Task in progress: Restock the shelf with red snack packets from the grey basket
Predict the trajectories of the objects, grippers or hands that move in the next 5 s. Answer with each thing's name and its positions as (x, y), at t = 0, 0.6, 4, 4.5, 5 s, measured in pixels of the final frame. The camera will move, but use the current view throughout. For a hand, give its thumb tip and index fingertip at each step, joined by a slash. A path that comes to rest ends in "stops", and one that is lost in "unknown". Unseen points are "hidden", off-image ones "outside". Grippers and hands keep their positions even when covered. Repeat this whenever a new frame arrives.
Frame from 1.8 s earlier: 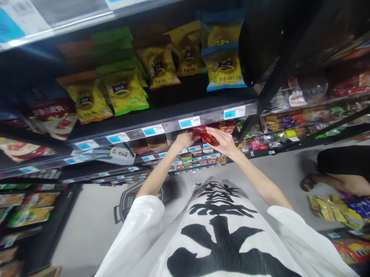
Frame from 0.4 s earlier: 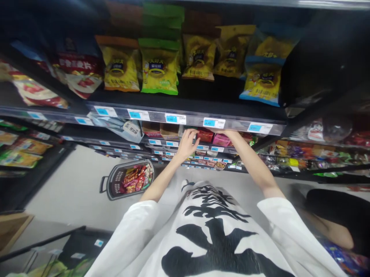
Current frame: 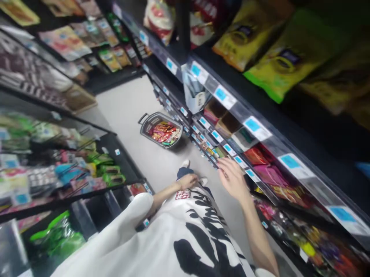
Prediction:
left hand: (198, 179)/(201, 181) (158, 156)/(158, 155) (148, 147)/(143, 147) (150, 148)/(144, 148) (128, 114)/(133, 119)
right hand: (220, 172)/(215, 166) (162, 150)/(165, 149) unknown

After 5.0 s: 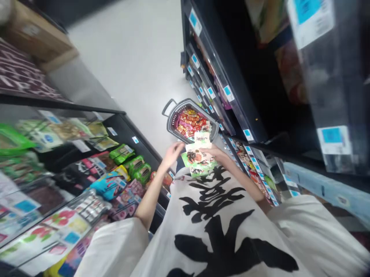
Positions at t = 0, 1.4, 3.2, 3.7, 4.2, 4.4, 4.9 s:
green and white snack packets: hidden (183, 184) (193, 191) (192, 190) (191, 199) (189, 200) (189, 193)
left hand: (182, 145)/(184, 145) (168, 186)/(173, 171) (181, 203)/(184, 195) (186, 199)/(188, 178) (182, 208)/(185, 201) (180, 211)/(182, 204) (188, 206)/(189, 177)

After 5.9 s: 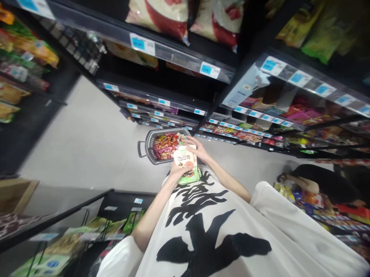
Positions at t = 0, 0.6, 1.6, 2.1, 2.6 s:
green and white snack packets: (186, 164) (187, 163) (222, 170) (275, 181) (298, 194)
left hand: (195, 166)/(188, 158) (193, 163)/(187, 154) (230, 173)/(221, 161) (285, 187)/(270, 178) (310, 207)/(290, 182)
right hand: (185, 149)/(184, 137) (183, 146)/(181, 148) (222, 162)/(225, 152) (279, 194)/(271, 180) (293, 203)/(289, 193)

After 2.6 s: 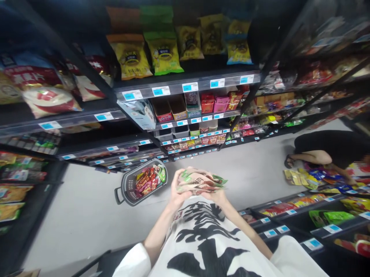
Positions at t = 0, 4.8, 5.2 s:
left hand: (194, 193)/(189, 174) (198, 188)/(197, 190) (171, 208)/(171, 210)
right hand: (198, 194)/(200, 184) (206, 153)/(204, 153) (174, 169)/(172, 165)

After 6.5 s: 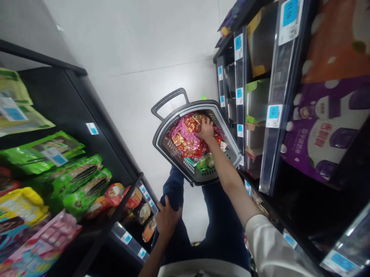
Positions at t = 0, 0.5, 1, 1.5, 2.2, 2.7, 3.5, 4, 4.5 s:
red snack packets with yellow lettering: (198, 125) (198, 124) (199, 125) (221, 145) hidden hidden hidden hidden hidden
left hand: (177, 205)/(165, 196) (177, 202)/(166, 196) (177, 202)/(166, 196) (181, 210)/(172, 200) unknown
right hand: (196, 134)/(201, 119) (198, 124)/(199, 114) (201, 119)/(198, 114) (214, 152)/(220, 140) unknown

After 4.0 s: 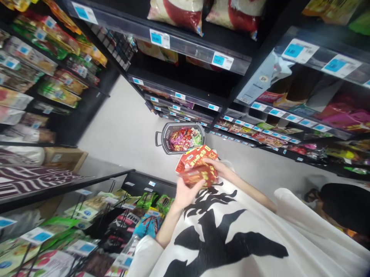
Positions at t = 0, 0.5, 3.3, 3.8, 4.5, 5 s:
red snack packets with yellow lettering: (197, 168) (189, 167) (204, 168) (203, 165) (203, 169) (189, 159)
left hand: (204, 179)/(201, 173) (182, 172)/(173, 158) (203, 194)/(213, 186) (212, 173)/(205, 154) (194, 170)/(199, 153) (183, 159)/(176, 150)

